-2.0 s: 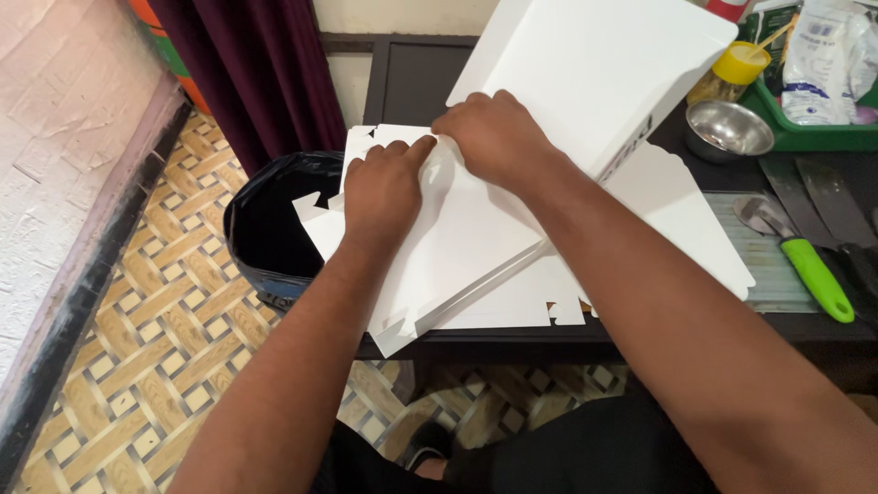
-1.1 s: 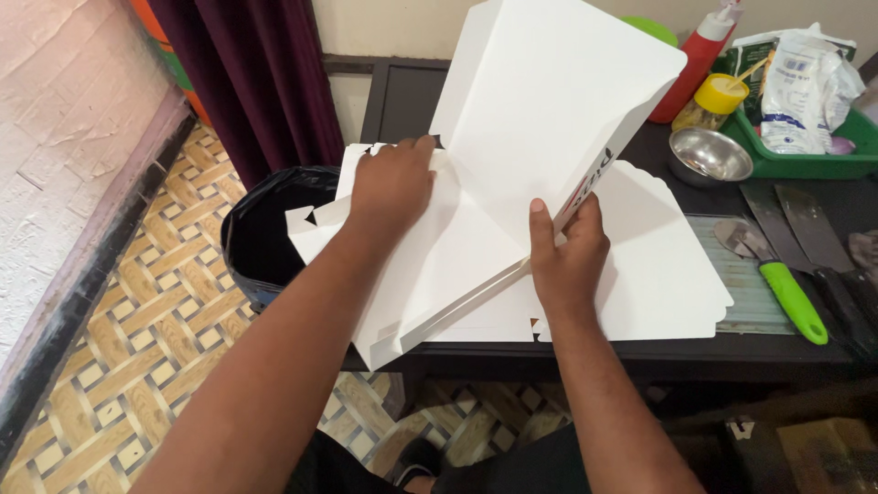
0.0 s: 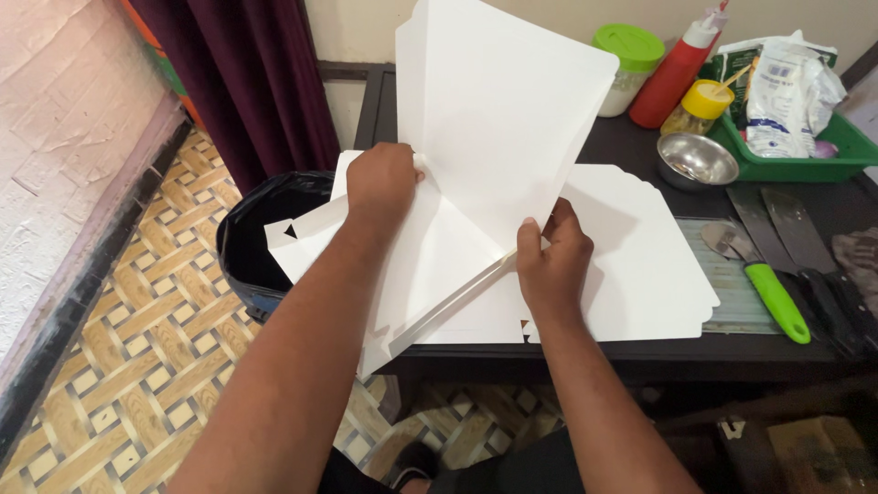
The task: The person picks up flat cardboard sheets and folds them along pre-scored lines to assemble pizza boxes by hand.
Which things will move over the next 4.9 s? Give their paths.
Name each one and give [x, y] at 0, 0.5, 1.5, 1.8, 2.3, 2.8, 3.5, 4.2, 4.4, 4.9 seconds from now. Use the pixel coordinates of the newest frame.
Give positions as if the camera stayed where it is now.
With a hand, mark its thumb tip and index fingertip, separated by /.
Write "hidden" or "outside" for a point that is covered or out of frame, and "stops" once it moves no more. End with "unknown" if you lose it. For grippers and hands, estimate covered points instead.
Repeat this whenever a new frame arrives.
folded white pizza box: [469, 213] [469, 224] [485, 229] [491, 225] [507, 227] [478, 233] outside outside outside outside
left hand: [417, 174]/[403, 177] [404, 182]/[389, 185] [379, 379]/[382, 430] [358, 380]/[378, 368] [327, 385]/[345, 369] [272, 373]/[319, 345] outside outside outside outside
right hand: [530, 224]/[532, 203] [524, 212]/[535, 205] [566, 198]/[565, 189] [583, 204]/[577, 187] [615, 232]/[606, 226] [586, 233]/[578, 221] outside unknown

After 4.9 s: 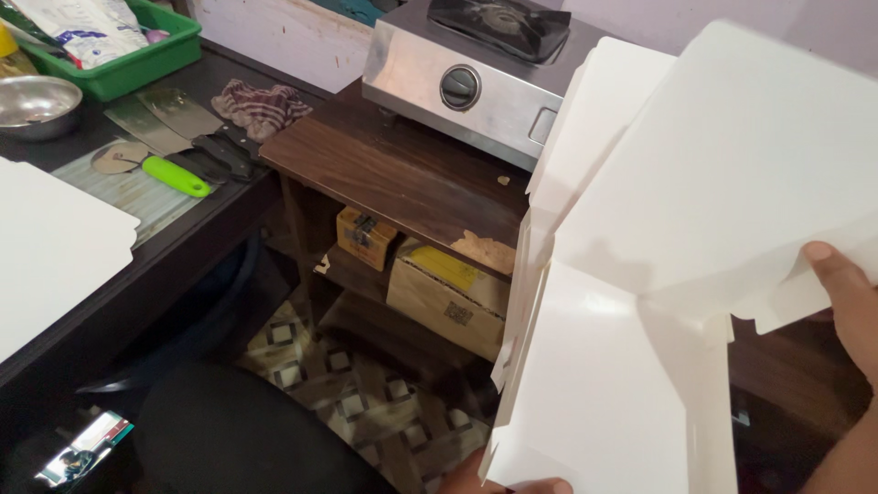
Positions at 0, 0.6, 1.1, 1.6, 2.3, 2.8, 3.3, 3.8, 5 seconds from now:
folded white pizza box: [645, 291] [606, 283] [586, 278] [586, 250] [477, 210] [184, 123] [32, 146] outside outside
left hand: [549, 482]/[538, 398] [484, 435]/[476, 393] [463, 386]/[461, 363] [470, 349]/[465, 340] [352, 316]/[356, 316] outside outside outside outside
right hand: [811, 249]/[800, 269] [737, 219]/[741, 218] [695, 252]/[693, 226] [798, 238]/[751, 230] [577, 221]/[571, 190] [309, 80]/[300, 72] [185, 80]/[185, 78] [139, 62]/[139, 42] [131, 98]/[160, 83]

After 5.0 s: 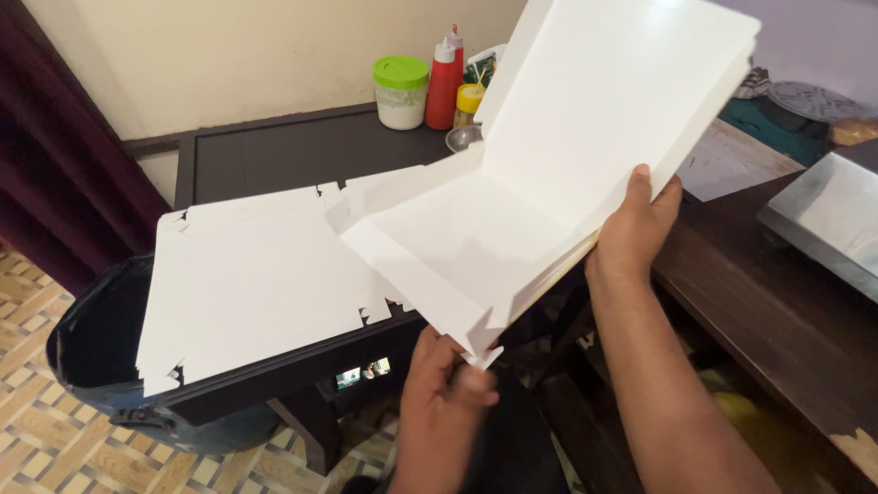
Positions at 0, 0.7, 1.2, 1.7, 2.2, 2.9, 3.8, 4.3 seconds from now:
folded white pizza box: [535, 199] [563, 187] [483, 181] [378, 207] [256, 205] [243, 131] [266, 129] [260, 133]
left hand: [485, 354]/[488, 335] [437, 353]/[426, 318] [339, 327]/[364, 318] [206, 325]/[255, 315] [95, 290]/[57, 282] [186, 176]/[163, 154] [211, 195]/[191, 165] [242, 180]/[229, 193]
right hand: [643, 171]/[651, 161] [678, 186]/[705, 155] [610, 192]/[608, 170] [506, 200]/[500, 200] [330, 225]/[340, 221] [252, 128]/[275, 128] [266, 169]/[301, 148] [263, 172]/[286, 157]

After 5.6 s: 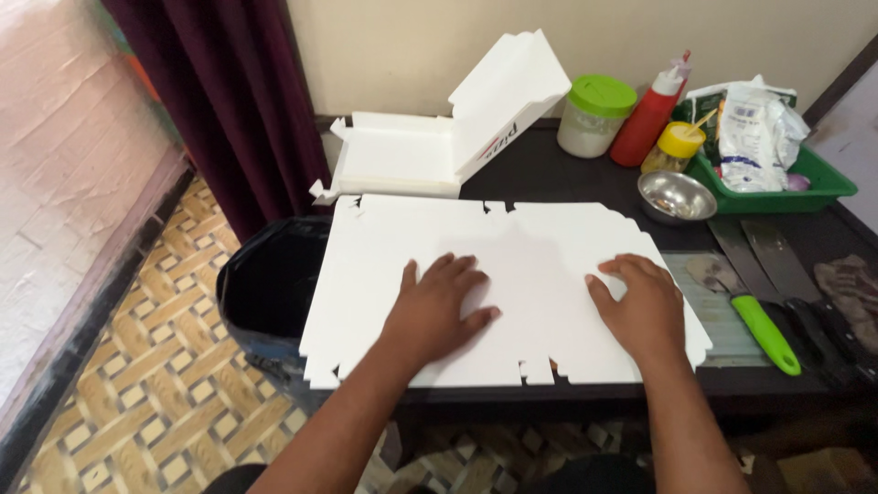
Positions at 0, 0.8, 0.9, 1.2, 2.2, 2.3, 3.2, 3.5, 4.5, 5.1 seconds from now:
flat pizza box sheet: [508, 291] [508, 291] [508, 291] [508, 291] [508, 291] [496, 291] [505, 283] [506, 277] [441, 274] [441, 281]
left hand: [492, 318]/[482, 281] [496, 319]/[481, 286] [497, 319]/[482, 286] [496, 320]/[481, 288] [489, 317]/[472, 283] [490, 320]/[472, 284] [484, 321]/[495, 289] [529, 325]/[506, 297] [370, 242]/[408, 227] [382, 255]/[407, 238]
right hand: [592, 282]/[605, 273] [597, 286]/[608, 277] [598, 286]/[608, 278] [598, 285]/[608, 277] [629, 300]/[656, 286] [625, 302]/[649, 289] [732, 221]/[689, 206] [709, 240]/[639, 218] [468, 297]/[500, 252] [468, 304]/[498, 252]

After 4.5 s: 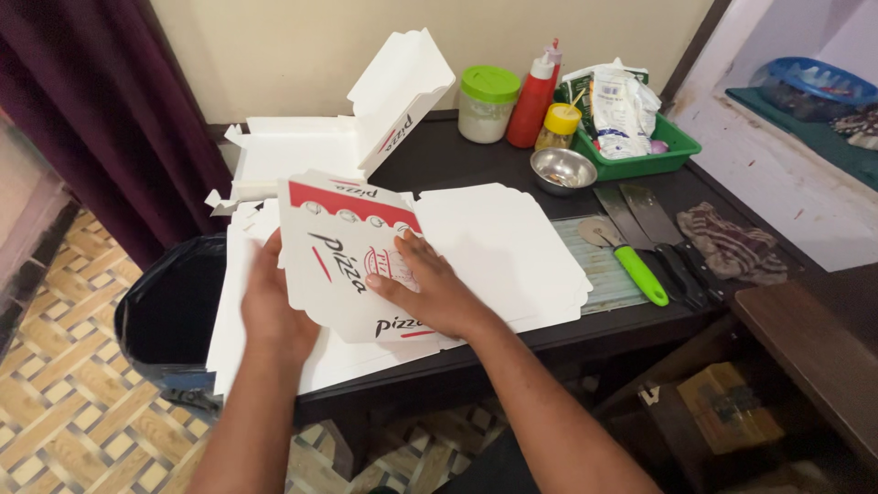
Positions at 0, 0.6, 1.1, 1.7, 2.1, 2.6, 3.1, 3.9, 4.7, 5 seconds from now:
flat pizza box sheet: [357, 268] [353, 275] [350, 289] [351, 295] [350, 290] [347, 288] [345, 290] [344, 287] [410, 271] [412, 269]
left hand: [262, 241]/[307, 223] [280, 253]/[309, 235] [314, 268]/[273, 237] [322, 290]/[260, 234] [324, 284]/[281, 233] [319, 284]/[270, 233] [319, 284]/[277, 238] [314, 279]/[304, 252] [325, 284]/[323, 271] [391, 308]/[384, 279]
right hand: [373, 282]/[404, 238] [374, 289]/[403, 238] [352, 320]/[390, 254] [347, 290]/[386, 236] [346, 271]/[392, 218] [357, 317]/[400, 257] [357, 321]/[401, 262] [362, 325]/[404, 263] [461, 271]/[468, 261] [505, 265]/[489, 255]

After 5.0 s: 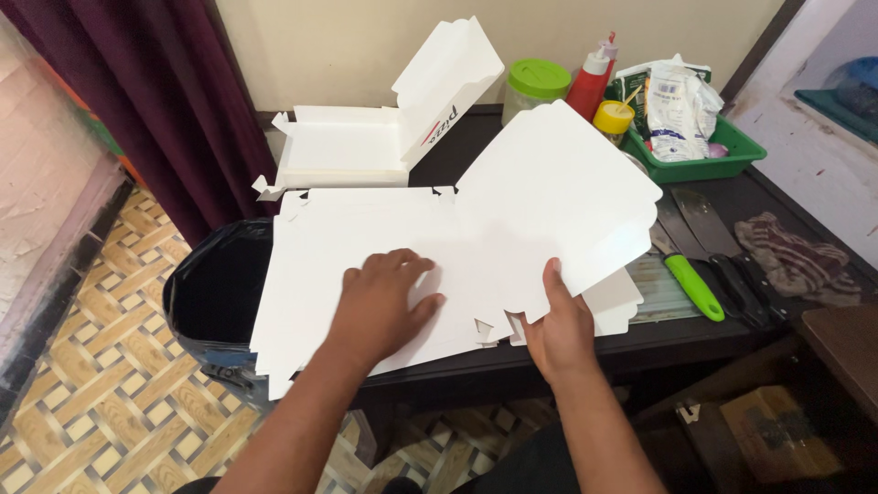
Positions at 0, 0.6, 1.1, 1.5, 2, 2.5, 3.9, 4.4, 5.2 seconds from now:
flat pizza box sheet: [460, 261] [453, 259] [355, 272] [348, 282] [351, 286] [356, 290] [455, 263] [466, 249] [455, 260]
left hand: [434, 300]/[427, 270] [449, 301]/[444, 266] [450, 312]/[449, 291] [408, 329]/[409, 312] [408, 332]/[405, 310] [414, 332]/[405, 295] [417, 318]/[382, 260] [351, 274]/[302, 224] [315, 275]/[265, 233]
right hand: [555, 262]/[535, 251] [520, 267]/[492, 260] [407, 279]/[421, 242] [405, 283]/[410, 254] [389, 267]/[407, 236] [394, 250]/[406, 219] [515, 280]/[512, 265] [551, 275]/[531, 261] [553, 264]/[521, 253]

